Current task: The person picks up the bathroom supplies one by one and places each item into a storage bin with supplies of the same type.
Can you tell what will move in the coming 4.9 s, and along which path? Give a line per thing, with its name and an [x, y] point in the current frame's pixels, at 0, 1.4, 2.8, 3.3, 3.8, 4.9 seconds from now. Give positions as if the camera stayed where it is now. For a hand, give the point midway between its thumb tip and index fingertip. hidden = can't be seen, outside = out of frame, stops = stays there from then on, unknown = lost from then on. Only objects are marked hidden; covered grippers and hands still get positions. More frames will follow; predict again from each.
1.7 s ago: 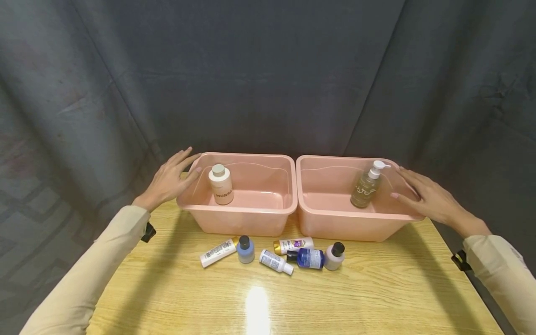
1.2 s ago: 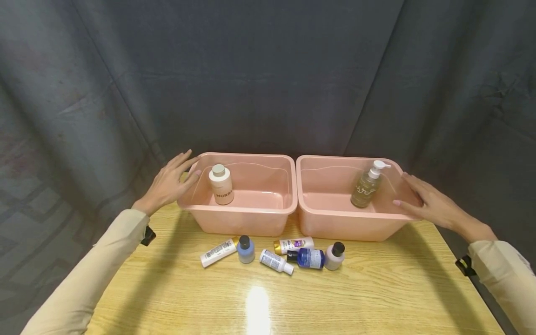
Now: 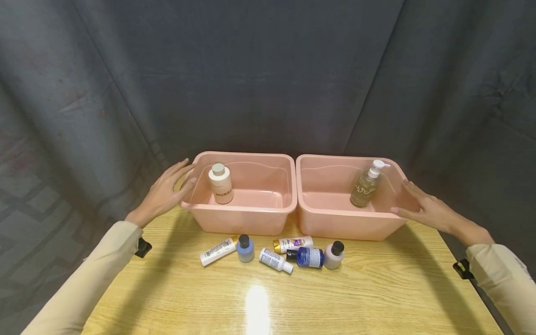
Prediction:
left hand: [195, 173] [185, 184] [180, 197] [179, 207] [190, 215] [204, 232]

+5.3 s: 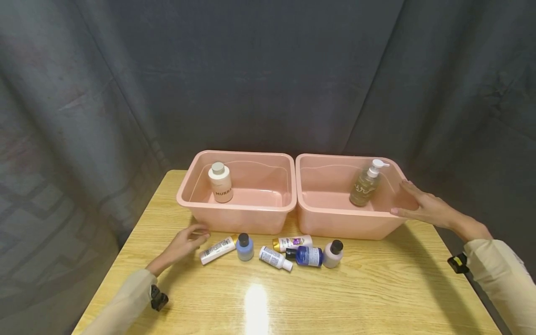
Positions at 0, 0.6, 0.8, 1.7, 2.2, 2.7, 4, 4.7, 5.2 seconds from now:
white tube with gold cap and black print: [219, 250] [219, 250] [219, 250] [219, 250] [218, 250] [216, 250] [213, 239] [212, 237] [212, 235]
left hand: [209, 234] [215, 243] [216, 246] [218, 253] [217, 254] [217, 253] [209, 241] [207, 239] [206, 236]

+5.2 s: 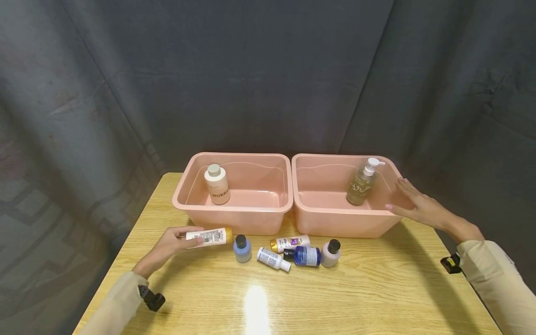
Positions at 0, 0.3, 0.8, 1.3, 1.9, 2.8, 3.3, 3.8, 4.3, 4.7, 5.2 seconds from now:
white tube with gold cap and black print: [209, 237] [208, 237] [209, 236] [214, 234] [222, 230] [233, 218] [244, 209] [252, 204] [258, 198] [266, 194] [276, 190]
left hand: [203, 239] [202, 237] [202, 236] [207, 234] [214, 230] [225, 218] [236, 209] [243, 204] [251, 197] [257, 193] [268, 189]

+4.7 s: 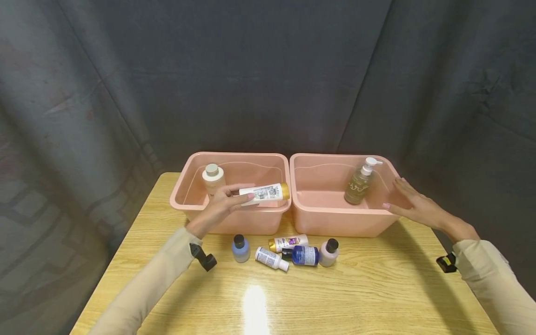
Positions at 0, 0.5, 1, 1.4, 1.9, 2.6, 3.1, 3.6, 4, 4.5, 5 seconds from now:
white tube with gold cap and black print: [264, 194] [274, 189] [279, 188] [285, 187] [293, 185] [302, 186] [308, 184] [315, 179] [318, 174] [318, 171] [319, 167]
left hand: [255, 193] [266, 189] [271, 187] [277, 186] [287, 183] [297, 185] [302, 182] [311, 176] [314, 170] [314, 166] [317, 160]

